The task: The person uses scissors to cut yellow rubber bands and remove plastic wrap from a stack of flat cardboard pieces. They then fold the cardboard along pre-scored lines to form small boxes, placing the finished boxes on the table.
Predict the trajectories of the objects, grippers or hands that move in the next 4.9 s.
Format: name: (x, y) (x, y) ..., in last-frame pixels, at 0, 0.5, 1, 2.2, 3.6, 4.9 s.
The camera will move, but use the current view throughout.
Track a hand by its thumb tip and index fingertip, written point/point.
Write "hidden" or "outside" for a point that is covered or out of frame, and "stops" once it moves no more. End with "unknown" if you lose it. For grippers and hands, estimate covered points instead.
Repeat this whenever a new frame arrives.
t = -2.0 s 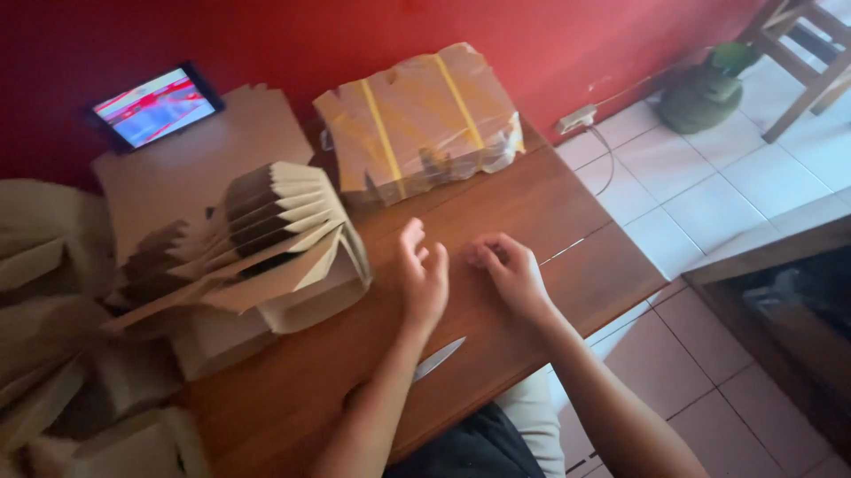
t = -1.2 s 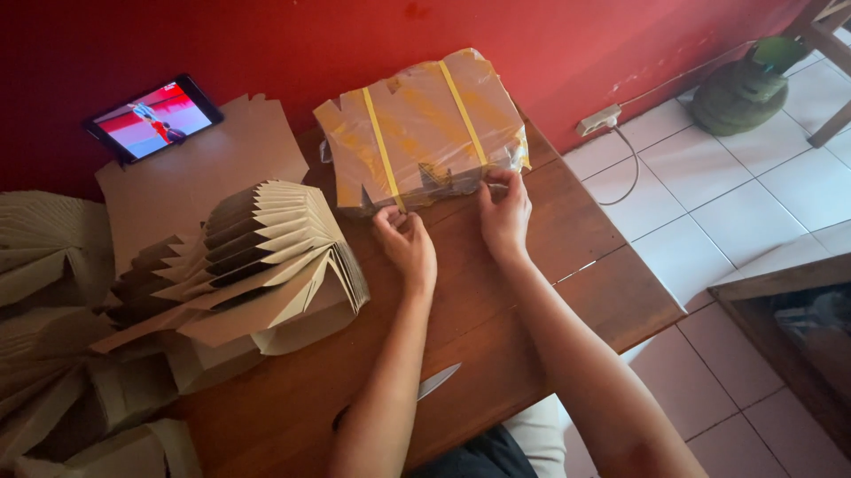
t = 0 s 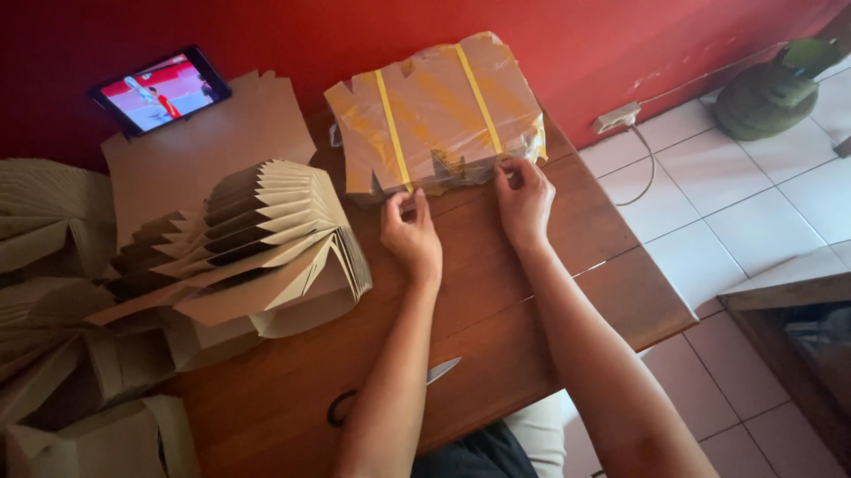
stack of flat cardboard blanks: (436, 117) (454, 142) (514, 240) (531, 268) stops
black-handled scissors: (428, 376) (428, 376) (428, 376) outside outside outside
yellow strap: (392, 129) (415, 162) (470, 264) (489, 298) stops
yellow strap: (479, 98) (497, 116) (567, 216) (585, 248) stops
clear plastic wrap with yellow print: (439, 117) (457, 142) (518, 240) (537, 268) stops
left hand: (418, 193)/(410, 197) (458, 235)/(449, 229) (515, 379)/(508, 351) outside/(421, 473) (519, 391)/(543, 352) (520, 386)/(540, 363)
right hand: (496, 170)/(503, 166) (529, 185)/(532, 181) (610, 295)/(609, 288) outside outside/(462, 463) outside/(474, 450)

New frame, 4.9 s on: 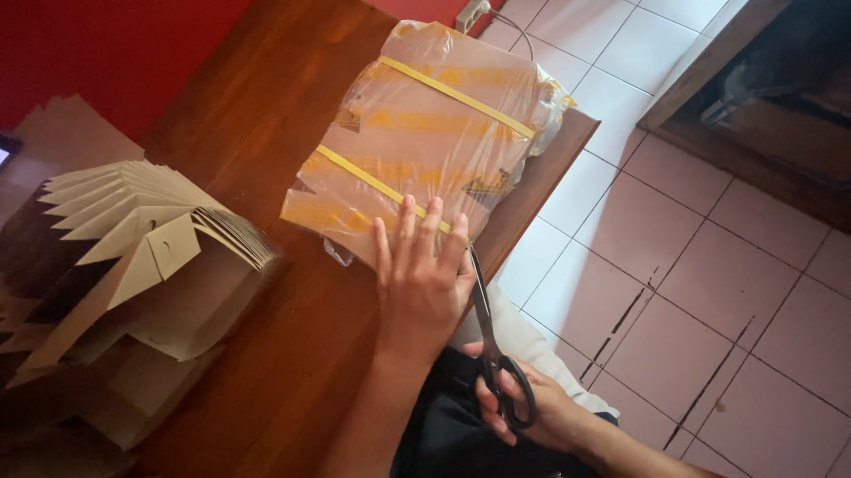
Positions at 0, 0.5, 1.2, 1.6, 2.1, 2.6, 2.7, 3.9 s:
black-handled scissors: (489, 345) (459, 345) (461, 347) (465, 328) (433, 334) (433, 337) (433, 338) (428, 347)
left hand: (460, 255)/(463, 219) (469, 253)/(467, 230) (468, 255)/(464, 246) (462, 328)/(449, 317) (446, 366)/(404, 335) (451, 369)/(403, 338) (457, 367)/(398, 335) (440, 372)/(401, 330)
right hand: (502, 374)/(464, 348) (456, 376)/(430, 340) (458, 375)/(434, 349) (456, 383)/(439, 357) (421, 365)/(407, 337) (424, 370)/(408, 338) (429, 372)/(408, 337) (425, 349)/(421, 349)

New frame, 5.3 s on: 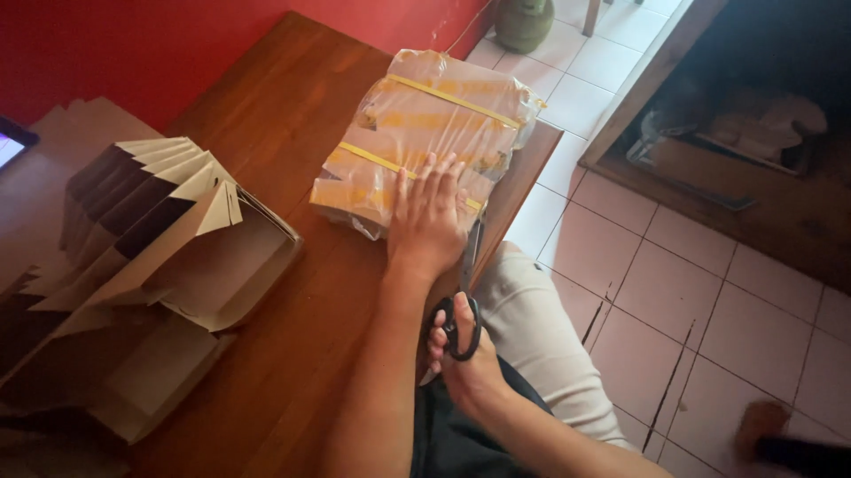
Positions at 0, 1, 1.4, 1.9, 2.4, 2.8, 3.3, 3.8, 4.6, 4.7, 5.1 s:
stack of flat cardboard blanks: (425, 143) (425, 143) (425, 143) (425, 143) (425, 143) (425, 143) (425, 143) (425, 144) (417, 162) stops
black-handled scissors: (464, 285) (527, 215) (522, 211) (511, 204) (521, 205) (511, 221) (551, 218) (530, 212) (535, 269) (537, 267) (502, 244)
yellow strap: (396, 167) (396, 167) (396, 167) (396, 167) (396, 167) (396, 167) (396, 167) (373, 172) (356, 168) stops
left hand: (463, 196)/(462, 164) (473, 197)/(466, 199) (524, 147)/(520, 94) (518, 146)/(525, 118) (515, 150)/(521, 115) (517, 146)/(524, 116) (481, 97)/(473, 87) (485, 209)/(456, 153) (446, 199)/(446, 199) stops
right hand: (463, 294)/(439, 322) (536, 222)/(506, 250) (528, 217)/(500, 243) (521, 203)/(489, 233) (534, 202)/(500, 234) (520, 224)/(481, 258) (525, 239)/(525, 240) (514, 239)/(514, 248) (542, 291)/(568, 306) (547, 288)/(559, 308) (505, 266)/(523, 284)

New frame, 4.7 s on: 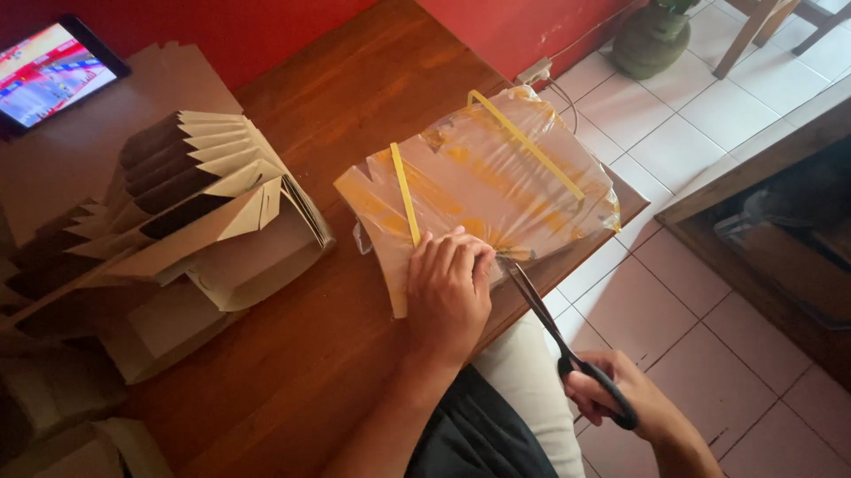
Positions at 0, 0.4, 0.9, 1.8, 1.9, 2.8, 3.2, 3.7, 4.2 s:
black-handled scissors: (562, 348) (532, 312) (521, 294) (549, 328) (547, 328) (504, 256) (499, 244) (501, 237) (473, 201)
clear plastic wrap with yellow print: (484, 189) (480, 187) (476, 187) (470, 197) (469, 197) (468, 196) (467, 193) (483, 182) (477, 178)
left hand: (488, 253)/(486, 251) (488, 253)/(484, 253) (483, 255)/(482, 256) (481, 269)/(481, 266) (481, 268)/(481, 267) (482, 269)/(479, 269) (484, 266)/(471, 272) (475, 208)/(465, 208) (475, 227)/(466, 241)
right hand: (565, 378)/(571, 400) (527, 340)/(541, 360) (517, 318)/(535, 358) (562, 350)/(553, 397) (556, 350)/(558, 404) (500, 278)/(523, 322) (492, 260)/(520, 296) (500, 248)/(517, 290) (472, 212)/(498, 249)

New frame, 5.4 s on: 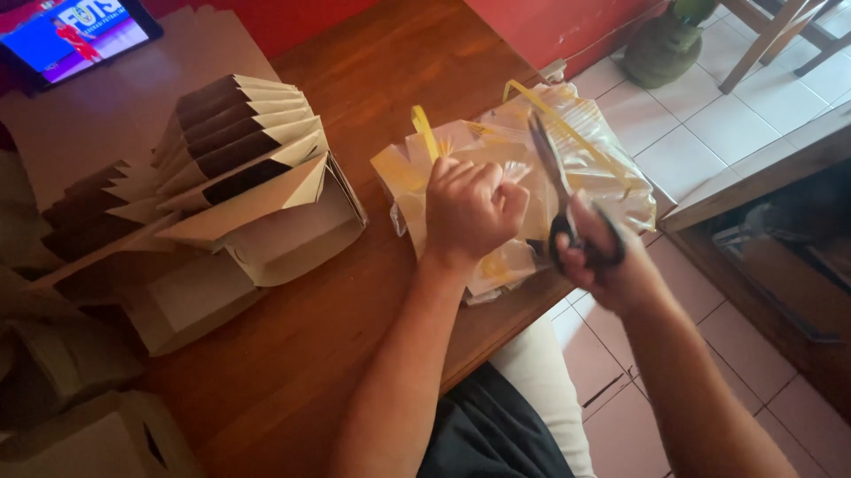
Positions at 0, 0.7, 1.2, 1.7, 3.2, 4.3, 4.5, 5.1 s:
black-handled scissors: (565, 202) (541, 186) (555, 205) (536, 188) (595, 202) (640, 171) (642, 171) (637, 217)
yellow strap: (427, 135) (427, 135) (427, 135) (427, 135) (427, 135) (427, 135) (427, 135) (415, 212)
yellow strap: (572, 133) (572, 133) (572, 133) (572, 133) (572, 133) (572, 133) (572, 133) (592, 101)
left hand: (500, 186)/(492, 199) (473, 185)/(462, 210) (463, 147)/(462, 135) (462, 118)/(457, 127) (438, 122)/(436, 129) (499, 292)/(472, 240) (499, 292)/(488, 292) (484, 314)/(462, 274)
right hand: (575, 195)/(560, 245) (541, 175)/(539, 220) (568, 200)/(563, 264) (546, 181)/(537, 246) (577, 223)/(626, 184) (602, 182)/(642, 162) (605, 183)/(643, 159) (588, 215)/(625, 211)

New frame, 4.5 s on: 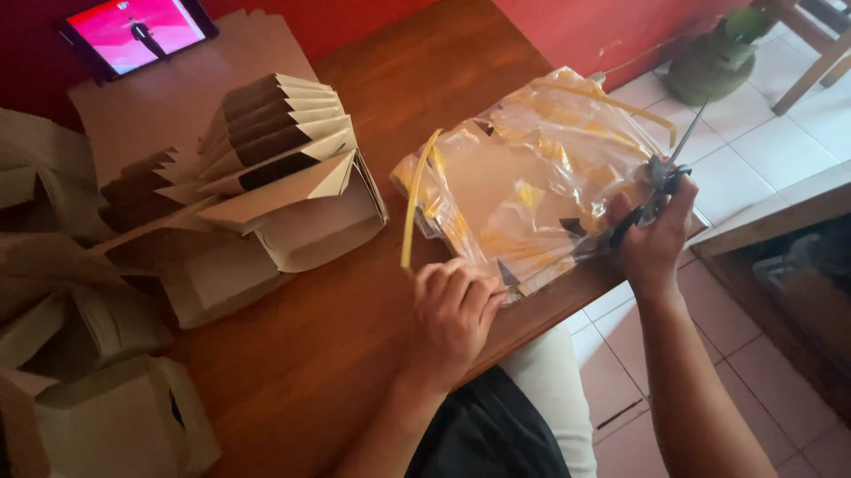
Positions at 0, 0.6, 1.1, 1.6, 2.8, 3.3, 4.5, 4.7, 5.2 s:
stack of flat cardboard blanks: (529, 182) (529, 189) (535, 134) (533, 118) (528, 123) stops
black-handled scissors: (662, 183) (654, 229) (660, 133) (628, 200) (612, 218) (466, 242) (429, 199) (444, 190) (440, 193)
yellow strap: (414, 197) (429, 209) (519, 192) (525, 185) (511, 255) (520, 264) stops
yellow strap: (609, 101) (603, 106) (551, 6) hidden (496, 33) stops
clear plastic wrap with yellow print: (548, 182) (549, 186) (538, 115) (540, 103) (560, 89) (541, 88) (520, 71) (515, 66) (507, 72)
left hand: (506, 293)/(493, 291) (490, 315)/(470, 273) (604, 294)/(614, 255) (513, 216)/(507, 165) (507, 269)/(496, 241) (483, 289)/(462, 258) (459, 213)/(404, 216) (473, 212)/(446, 193) (530, 211)/(551, 178)
right hand: (623, 194)/(665, 171) (603, 224)/(642, 223) (649, 102)/(647, 120) (605, 183)/(633, 177) (606, 197)/(610, 216) (456, 280)/(458, 287) (634, 156)/(636, 154) (642, 157)/(639, 160) (650, 177)/(646, 183)

